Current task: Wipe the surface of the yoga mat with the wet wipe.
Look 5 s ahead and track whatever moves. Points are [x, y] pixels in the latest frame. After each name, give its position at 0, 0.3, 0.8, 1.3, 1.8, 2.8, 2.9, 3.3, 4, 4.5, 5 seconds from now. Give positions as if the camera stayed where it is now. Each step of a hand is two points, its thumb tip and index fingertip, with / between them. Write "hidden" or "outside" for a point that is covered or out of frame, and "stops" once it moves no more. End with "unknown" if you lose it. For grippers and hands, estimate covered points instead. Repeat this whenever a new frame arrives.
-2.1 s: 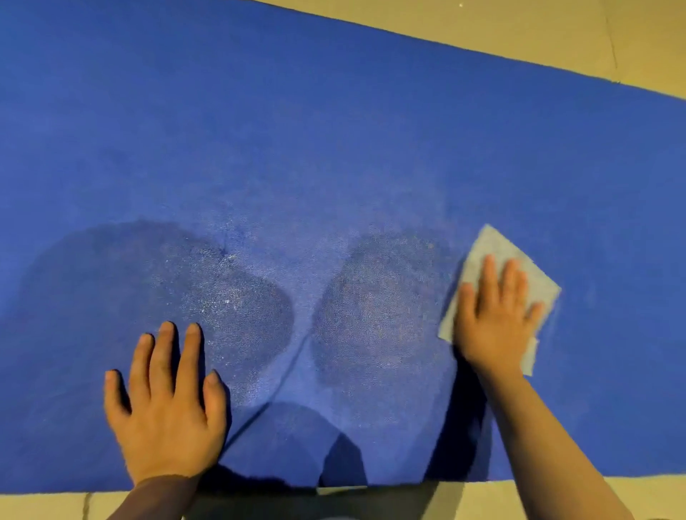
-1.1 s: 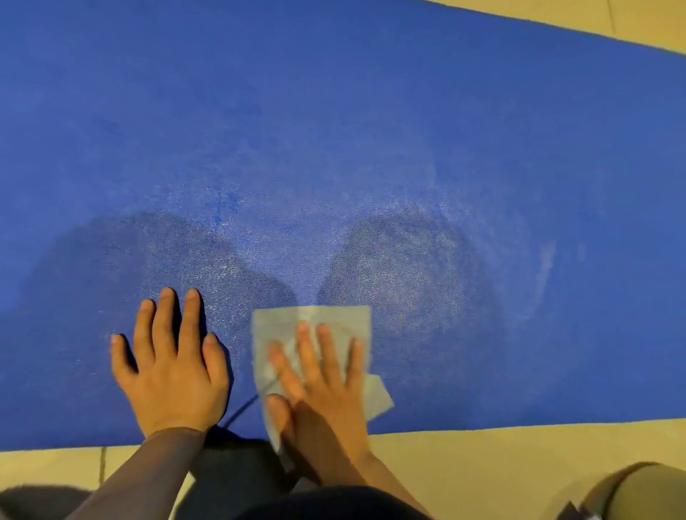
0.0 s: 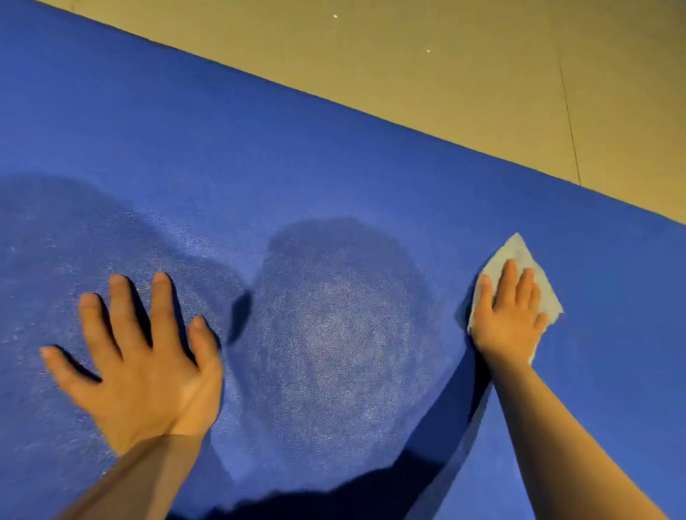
white wet wipe: [514, 296] [346, 203] [498, 204] [346, 156] [358, 160] [308, 241] [420, 243] [352, 246] [419, 308] [520, 435] [329, 497]
left hand: [186, 325]/[148, 285] [188, 325]/[149, 285] [188, 319]/[153, 279] [189, 319]/[154, 278] [189, 318]/[153, 279] [191, 323]/[151, 281] [191, 322]/[151, 280] [192, 317]/[154, 277] [188, 311]/[153, 272] outside/[89, 464] outside/[70, 503]
right hand: [489, 276]/[514, 261] [307, 191]/[341, 161] [471, 184]/[498, 174] [316, 173]/[319, 134] [314, 149]/[339, 115] [281, 275]/[277, 225] [378, 254]/[394, 209] [291, 245]/[332, 207] [371, 296]/[406, 271] [490, 422]/[519, 394] outside/[296, 457]

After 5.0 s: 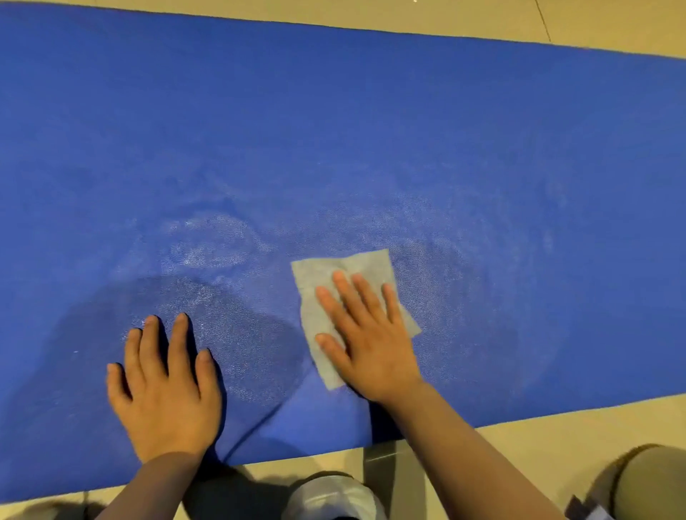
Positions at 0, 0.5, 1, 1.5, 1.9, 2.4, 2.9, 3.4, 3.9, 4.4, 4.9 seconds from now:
white wet wipe: [352, 313] [376, 381] [490, 287] [418, 199] [425, 275] [557, 348] [327, 366] [369, 192] [493, 221] [360, 388] [334, 362]
left hand: [198, 352]/[174, 323] [219, 353]/[181, 325] [255, 400]/[176, 309] [250, 393]/[180, 309] [251, 395]/[182, 310] [258, 398]/[181, 309] [273, 398]/[189, 307] [264, 384]/[175, 310] [265, 393]/[179, 310] [270, 390]/[183, 309] [251, 388]/[194, 327]
right hand: [323, 332]/[322, 293] [333, 395]/[341, 350] [453, 262]/[485, 249] [382, 207]/[399, 172] [386, 275]/[410, 249] [521, 341]/[540, 320] [296, 407]/[291, 350] [328, 199]/[349, 166] [462, 216]/[482, 192] [330, 411]/[330, 364] [300, 387]/[300, 339]

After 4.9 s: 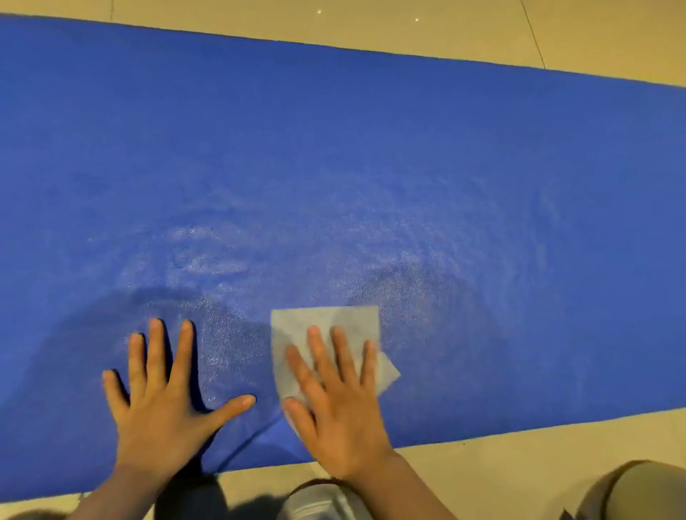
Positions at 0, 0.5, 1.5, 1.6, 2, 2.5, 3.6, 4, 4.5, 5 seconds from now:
white wet wipe: [330, 367] [495, 213] [267, 81] [332, 70] [421, 95] [480, 160] [298, 265] [486, 299] [452, 359] [303, 385]
left hand: [249, 389]/[195, 329] [221, 216]/[197, 194] [227, 213]/[200, 193] [228, 215]/[199, 195] [226, 210]/[197, 189] [227, 214]/[199, 194] [219, 209]/[197, 187] [207, 357]/[184, 324] stops
right hand: [296, 390]/[298, 343] [464, 198]/[489, 181] [239, 92]/[236, 59] [299, 75]/[305, 45] [390, 73]/[415, 63] [447, 150]/[473, 134] [264, 291]/[269, 252] [441, 291]/[467, 271] [411, 370]/[427, 330] [267, 429]/[271, 373]

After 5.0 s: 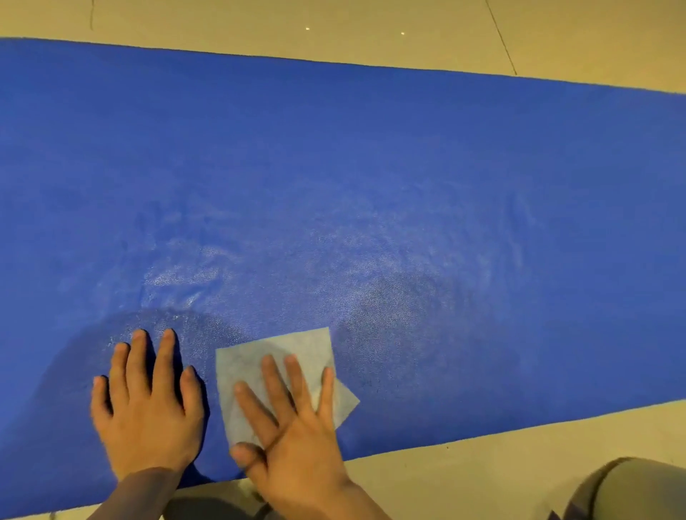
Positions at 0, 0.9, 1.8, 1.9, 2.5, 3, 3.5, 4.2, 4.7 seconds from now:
white wet wipe: [282, 395] [282, 370] [274, 371] [274, 371] [274, 371] [274, 371] [283, 369] [262, 379] [121, 266]
right hand: [243, 441]/[248, 384] [258, 405]/[273, 362] unknown

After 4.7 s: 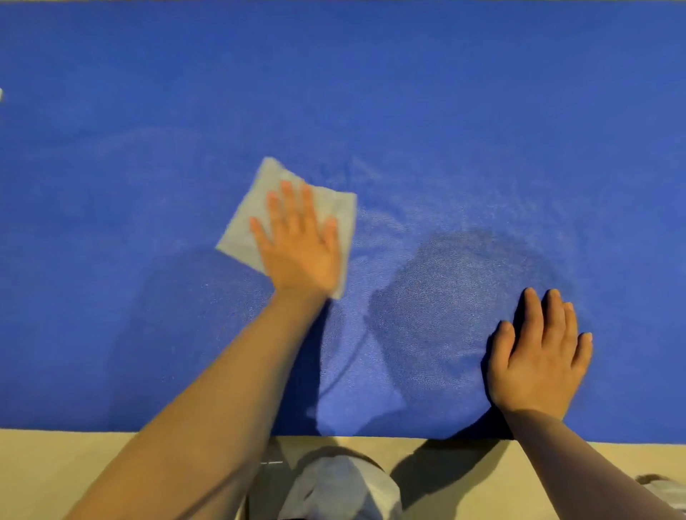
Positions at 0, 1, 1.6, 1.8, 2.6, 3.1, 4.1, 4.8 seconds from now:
white wet wipe: [292, 226] [329, 180] [461, 262] [352, 236] [281, 337] [261, 368] [368, 240] [263, 200]
left hand: [329, 218]/[296, 186] [369, 177]/[350, 138] [498, 283]/[498, 243] [382, 249]/[368, 216] [317, 349]/[301, 306] [303, 363]/[278, 329] [416, 249]/[391, 207] [310, 189]/[264, 163]

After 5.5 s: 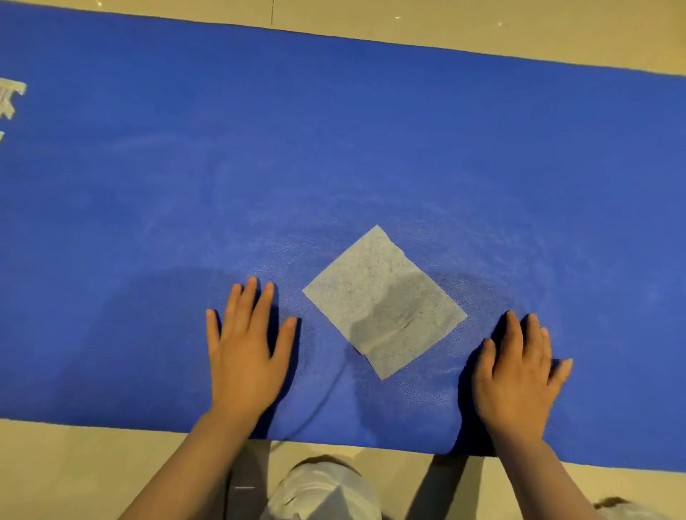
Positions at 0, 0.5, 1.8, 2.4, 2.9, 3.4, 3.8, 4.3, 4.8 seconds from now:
white wet wipe: [383, 301] [408, 239] [268, 131] [287, 84] [497, 98] [336, 116] [427, 140] [476, 165] [290, 194]
left hand: [291, 316]/[271, 285] [229, 210]/[184, 194] [227, 215]/[186, 201] [225, 216]/[185, 200] [226, 218]/[188, 200] [222, 214]/[185, 199] stops
right hand: [492, 339]/[513, 316] [386, 226]/[391, 193] [237, 132]/[241, 98] [250, 68]/[267, 39] [475, 74]/[513, 73] [299, 113]/[320, 87] [397, 116]/[436, 107] [440, 147]/[475, 135] [253, 194]/[265, 159]

